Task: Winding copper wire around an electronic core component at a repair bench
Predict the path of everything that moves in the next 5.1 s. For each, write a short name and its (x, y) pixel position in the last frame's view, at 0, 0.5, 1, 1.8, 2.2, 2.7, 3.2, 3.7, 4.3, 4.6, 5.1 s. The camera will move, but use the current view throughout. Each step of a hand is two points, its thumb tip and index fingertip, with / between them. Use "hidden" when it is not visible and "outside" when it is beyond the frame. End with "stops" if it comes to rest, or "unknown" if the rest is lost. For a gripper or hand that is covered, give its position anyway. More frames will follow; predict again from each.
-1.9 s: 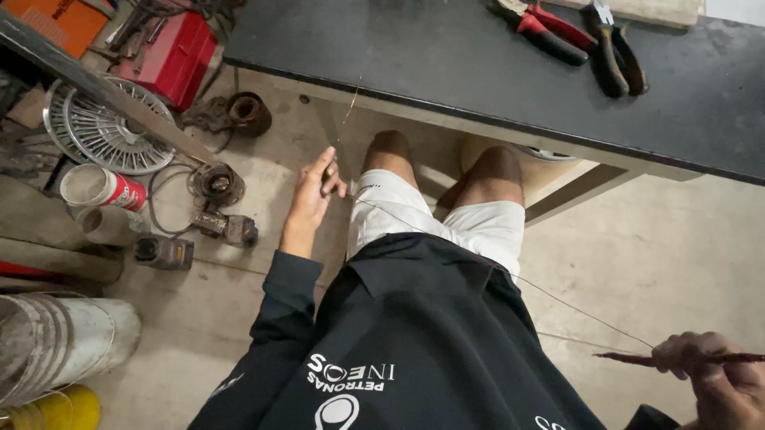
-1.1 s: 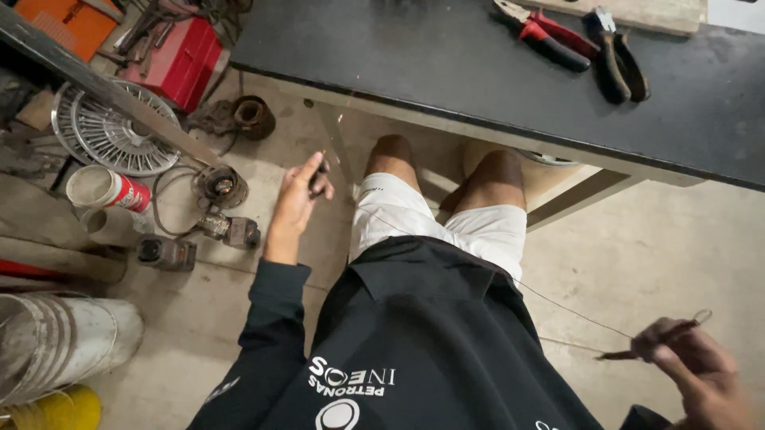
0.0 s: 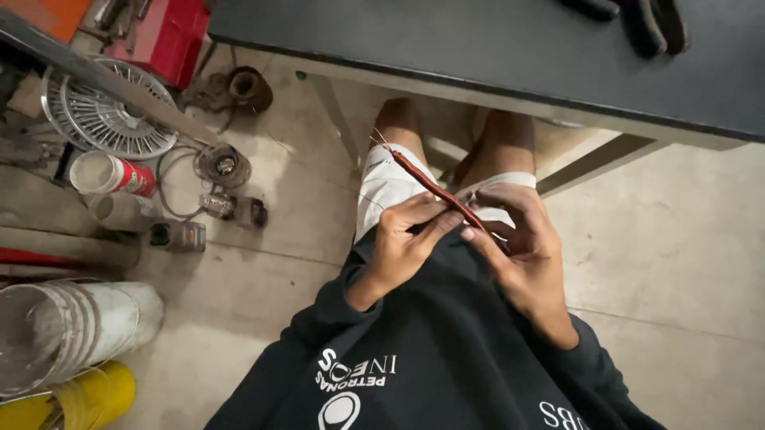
copper wire-wound rod with trailing strand: (460, 208) (462, 209) (462, 220) (463, 216) (467, 213) (461, 222) (462, 214) (466, 208) (468, 220) (469, 214) (467, 222)
right hand: (463, 230)/(483, 192) (468, 230)/(478, 215) (478, 239)/(456, 238) (479, 228)/(451, 234) (472, 216)/(465, 197) (473, 234)/(473, 254) (473, 224)/(452, 215) (457, 226)/(466, 202) (485, 234)/(470, 256) (461, 229)/(475, 215) (475, 236)/(473, 223)

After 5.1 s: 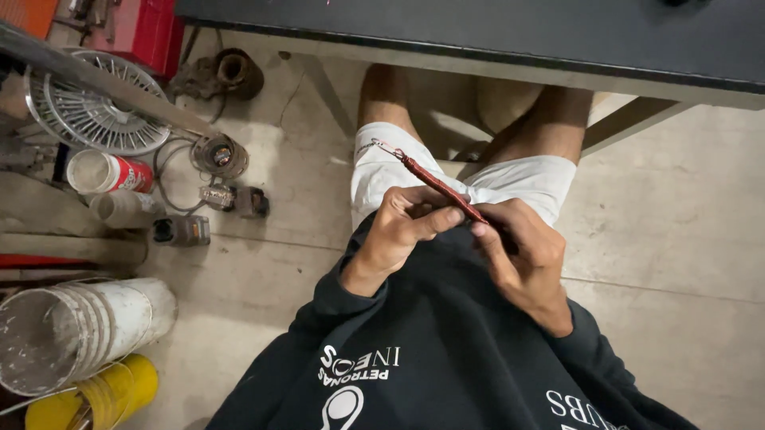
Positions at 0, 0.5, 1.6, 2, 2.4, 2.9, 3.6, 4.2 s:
copper wire-wound rod with trailing strand: (467, 209) (465, 213) (473, 216) (475, 215) (474, 218) (472, 223) (468, 227) (467, 217)
left hand: (461, 213)/(458, 203) (469, 221)/(472, 209) (469, 218)/(452, 227) (473, 218)/(466, 216) (464, 224)/(459, 200) (471, 234)/(455, 219) (470, 237)/(440, 226) (470, 219)/(463, 213)
right hand: (476, 224)/(474, 210) (485, 217)/(486, 253) (494, 216)/(477, 218) (477, 222)/(472, 209) (474, 225)/(487, 217) (476, 232)/(489, 223) (482, 232)/(470, 224) (473, 226)/(458, 223)

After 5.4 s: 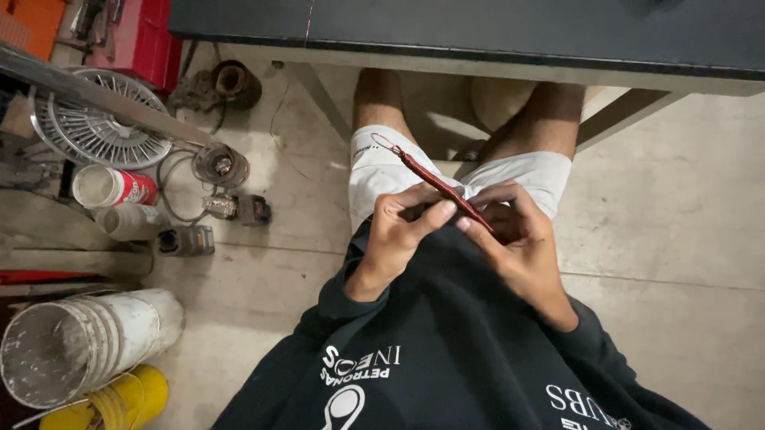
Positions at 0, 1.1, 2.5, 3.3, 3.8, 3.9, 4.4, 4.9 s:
right hand: (460, 222)/(474, 199) (488, 216)/(458, 218) (453, 227)/(468, 202) (485, 215)/(461, 214) (464, 220)/(471, 202) (465, 221)/(468, 202) (479, 220)/(459, 226) (460, 221)/(468, 206)

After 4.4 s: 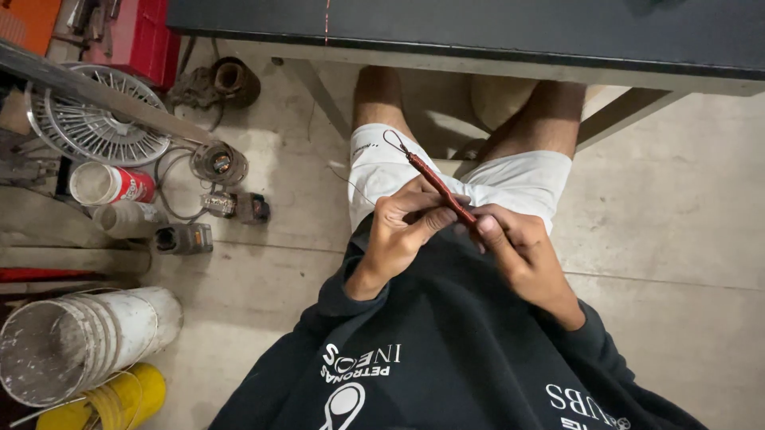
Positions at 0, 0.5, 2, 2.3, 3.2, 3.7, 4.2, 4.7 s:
copper wire-wound rod with trailing strand: (460, 211) (463, 209) (468, 233) (466, 234) (466, 228) (462, 232) (464, 228) (466, 220)
left hand: (460, 208)/(466, 201) (458, 208)/(459, 200) (461, 241)/(457, 222) (459, 238)/(457, 224) (461, 224)/(459, 215) (457, 225)/(457, 220) (459, 233)/(458, 216) (464, 229)/(463, 209)
right hand: (481, 219)/(460, 224) (462, 220)/(470, 205) (477, 236)/(479, 231) (474, 238)/(471, 227) (467, 241)/(476, 224) (472, 239)/(460, 232) (475, 238)/(465, 225) (466, 239)/(472, 216)

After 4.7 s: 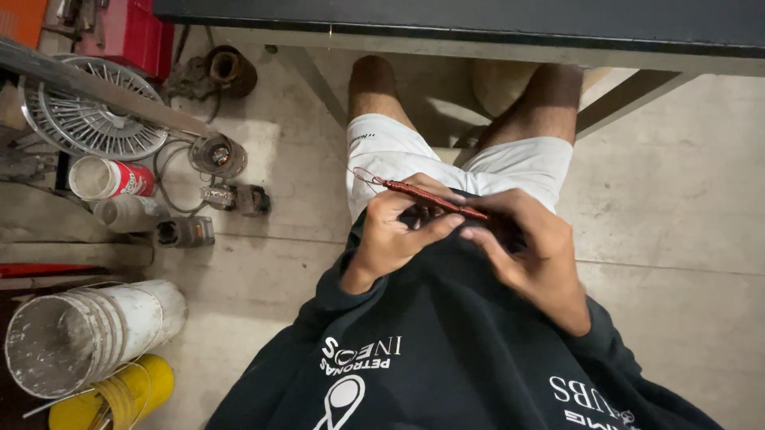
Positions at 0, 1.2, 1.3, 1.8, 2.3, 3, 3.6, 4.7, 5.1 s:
left hand: (464, 220)/(462, 200) (465, 218)/(460, 208) (464, 221)/(457, 210) (455, 212)/(459, 208) (457, 216)/(461, 208) (448, 204)/(446, 206) (458, 206)/(457, 202) (458, 215)/(462, 204) (453, 214)/(453, 199)
right hand: (466, 230)/(472, 207) (464, 228)/(477, 211) (462, 229)/(470, 214) (474, 227)/(458, 221) (456, 233)/(469, 211) (467, 226)/(463, 215) (480, 215)/(482, 201) (472, 217)/(460, 212) (464, 228)/(462, 214)

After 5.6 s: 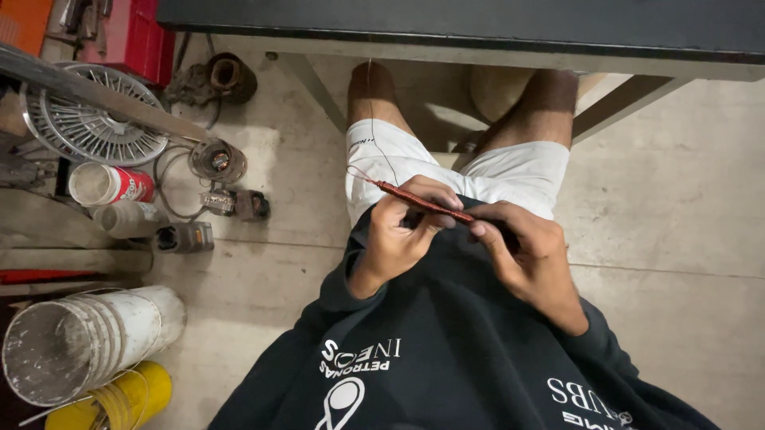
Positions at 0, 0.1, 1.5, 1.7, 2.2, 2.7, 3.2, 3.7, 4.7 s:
right hand: (473, 221)/(466, 212) (474, 221)/(468, 211) (478, 219)/(461, 231) (473, 218)/(460, 225) (460, 226)/(465, 214) (477, 217)/(457, 216) (465, 217)/(477, 206) (473, 215)/(487, 209) (478, 221)/(476, 211)

